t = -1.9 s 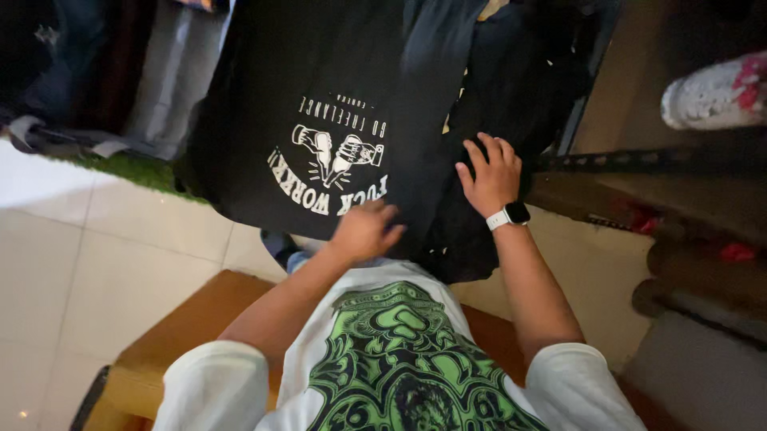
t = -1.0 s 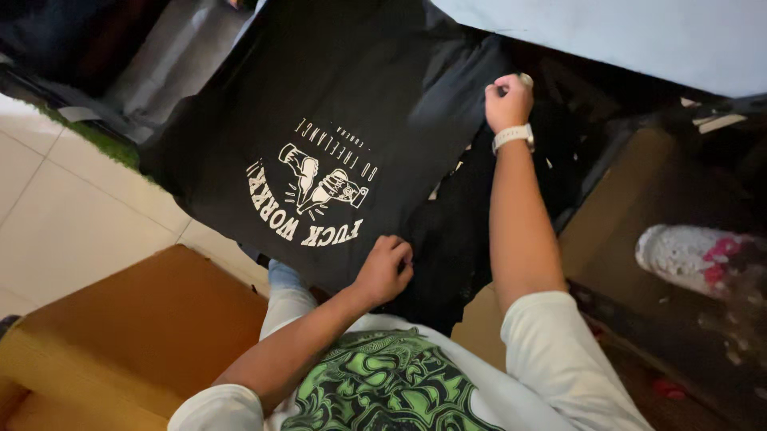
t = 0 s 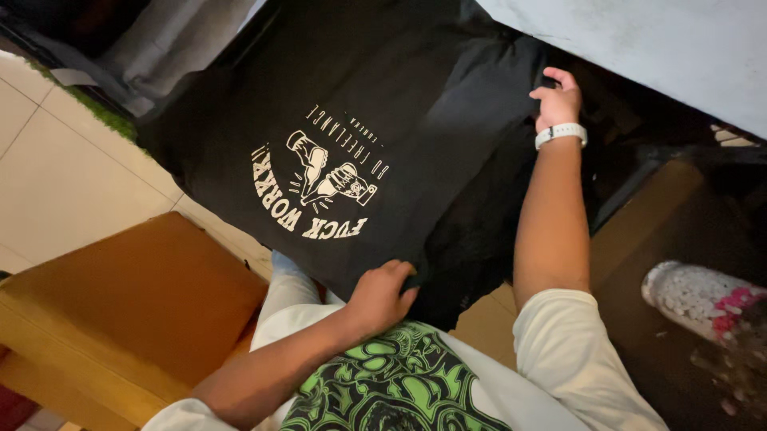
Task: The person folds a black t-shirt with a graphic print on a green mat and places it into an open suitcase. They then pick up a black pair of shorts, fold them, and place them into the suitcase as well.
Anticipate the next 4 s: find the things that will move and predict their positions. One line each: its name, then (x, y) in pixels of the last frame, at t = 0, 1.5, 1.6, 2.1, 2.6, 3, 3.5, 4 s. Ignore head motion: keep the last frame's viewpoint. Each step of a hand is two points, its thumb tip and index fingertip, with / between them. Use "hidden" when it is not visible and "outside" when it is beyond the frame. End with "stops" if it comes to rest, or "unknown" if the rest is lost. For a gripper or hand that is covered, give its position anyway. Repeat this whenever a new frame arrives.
black t-shirt with white graphic print: (354, 120) (313, 122) (311, 122) (317, 120) (286, 146) (274, 160) (268, 163) (273, 156)
left hand: (417, 290)/(413, 276) (284, 236)/(270, 235) (279, 235)/(265, 232) (307, 261)/(288, 264) (277, 279)/(270, 287) (252, 287)/(238, 278) (242, 288)/(246, 278) (242, 294)/(240, 290)
right hand: (530, 93)/(544, 68) (461, 33)/(471, 10) (450, 33)/(459, 6) (447, 92)/(453, 69) (303, 295)/(311, 288) (283, 296)/(295, 289) (288, 300)/(296, 296) (287, 301)/(300, 294)

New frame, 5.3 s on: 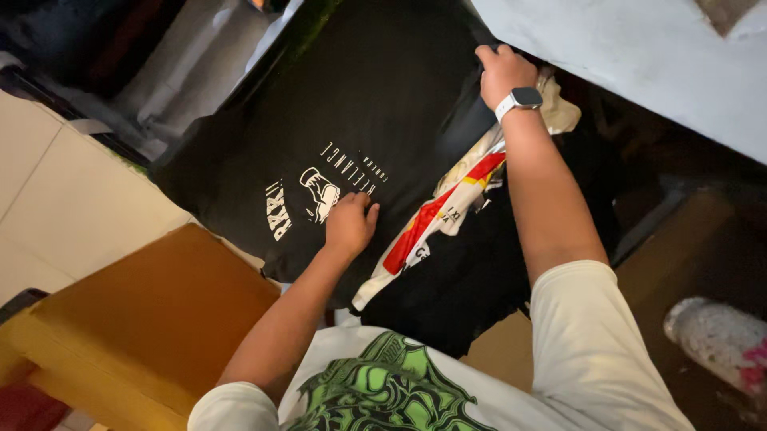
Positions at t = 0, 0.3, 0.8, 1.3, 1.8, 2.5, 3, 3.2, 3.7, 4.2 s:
black t-shirt with white graphic print: (348, 138) (348, 139) (350, 141) (352, 138) (333, 134) (288, 175) (266, 195) (252, 201) (252, 204) (268, 192)
left hand: (376, 206)/(367, 200) (365, 208)/(356, 204) (379, 222)/(371, 212) (384, 258)/(382, 251) (353, 263)/(351, 248) (187, 258)/(191, 251) (138, 277)/(138, 286) (134, 274)/(140, 275) (145, 269)/(155, 264) (149, 271)/(156, 272)
right hand: (486, 70)/(478, 54) (492, 51)/(490, 45) (488, 82)/(498, 57) (495, 82)/(528, 47) (474, 76)/(484, 22) (278, 356)/(280, 344) (272, 342)/(290, 328) (276, 327)/(279, 325) (269, 333)/(272, 335) (271, 336)/(274, 335)

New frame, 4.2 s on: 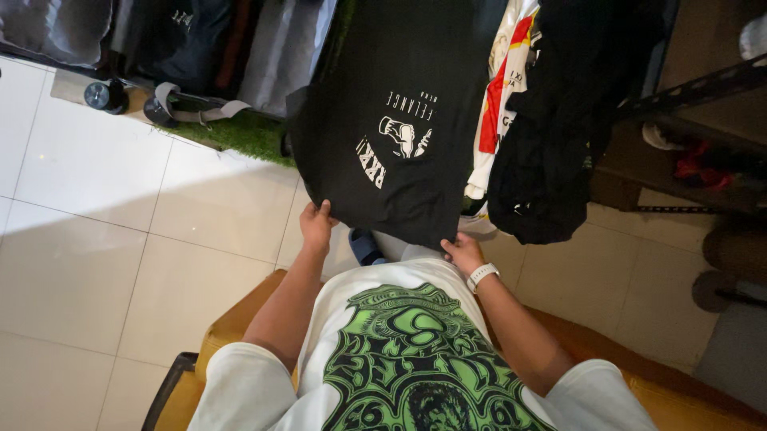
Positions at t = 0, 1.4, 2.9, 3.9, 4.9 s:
black t-shirt with white graphic print: (401, 96) (461, 42) (465, 47) (468, 49) (445, 55)
left hand: (327, 201)/(331, 203) (461, 155)/(447, 136) (486, 124)/(475, 125) (482, 117)/(477, 123) (428, 177)/(397, 165)
right hand: (441, 242)/(443, 242) outside outside outside outside

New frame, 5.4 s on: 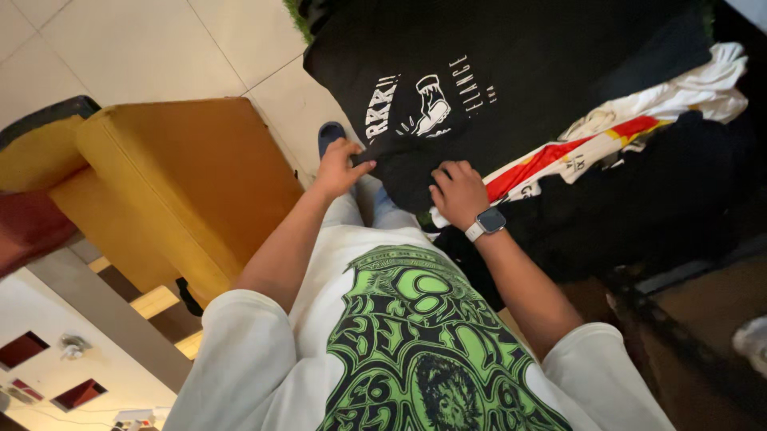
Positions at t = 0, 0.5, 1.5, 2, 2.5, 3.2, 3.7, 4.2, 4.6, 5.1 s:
black t-shirt with white graphic print: (479, 78) (461, 93) (460, 104) (455, 99) (455, 92) (442, 36) (418, 20) (414, 34) stops
left hand: (372, 166)/(359, 154) (400, 194)/(391, 180) (393, 170)/(402, 153) (389, 140)/(396, 132) (395, 128)/(390, 119) (282, 16)/outside (286, 61)/(284, 45) (297, 78)/(301, 54) (272, 84)/(268, 57) (266, 98)/(260, 81)
right hand: (431, 190)/(433, 177) (429, 167)/(432, 163) (415, 165)/(419, 159) (431, 186)/(433, 170) (437, 185)/(437, 166) (420, 102)/(425, 102) outside outside outside outside

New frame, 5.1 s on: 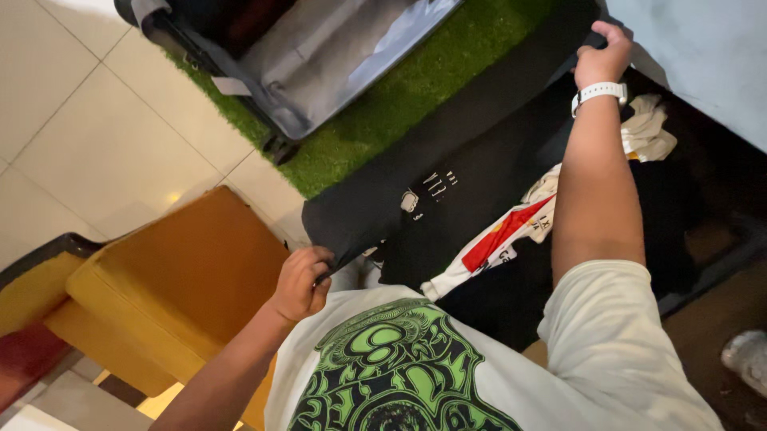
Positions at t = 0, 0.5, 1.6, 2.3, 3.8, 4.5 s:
black t-shirt with white graphic print: (455, 168) (452, 166) (421, 212) (387, 228) (369, 227) (370, 223)
left hand: (331, 276)/(326, 269) (343, 297)/(342, 283) (264, 252)/(269, 239) (247, 247)/(248, 248) (230, 256)/(235, 249) (218, 265)/(231, 266)
right hand: (582, 52)/(591, 28) (577, 55)/(585, 34) (329, 327)/(341, 305) (310, 315)/(305, 315) (315, 328)/(350, 301) (329, 314)/(347, 291)

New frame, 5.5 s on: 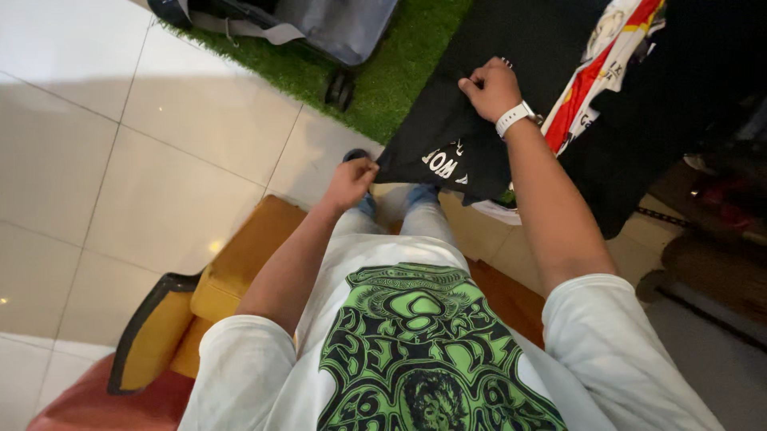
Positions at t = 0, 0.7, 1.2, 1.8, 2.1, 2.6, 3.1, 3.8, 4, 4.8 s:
black t-shirt with white graphic print: (509, 60) (503, 63) (500, 75) (508, 77) (510, 67) (511, 56) outside (559, 10) (555, 3) (537, 33)
left hand: (374, 171)/(376, 169) (373, 177)/(368, 180) (386, 174)/(377, 174) (385, 184)/(380, 177) (393, 176)/(386, 166) (394, 167)/(384, 159) (491, 95)/(481, 92) (521, 47)/(516, 45) (524, 49)/(518, 48) (477, 41)/(464, 39)
right hand: (462, 83)/(472, 84) (483, 82)/(487, 79) (488, 132)/(496, 128) (490, 136)/(499, 127) (490, 134)/(497, 125) (494, 134)/(504, 122) (563, 42)/(566, 39) outside outside outside

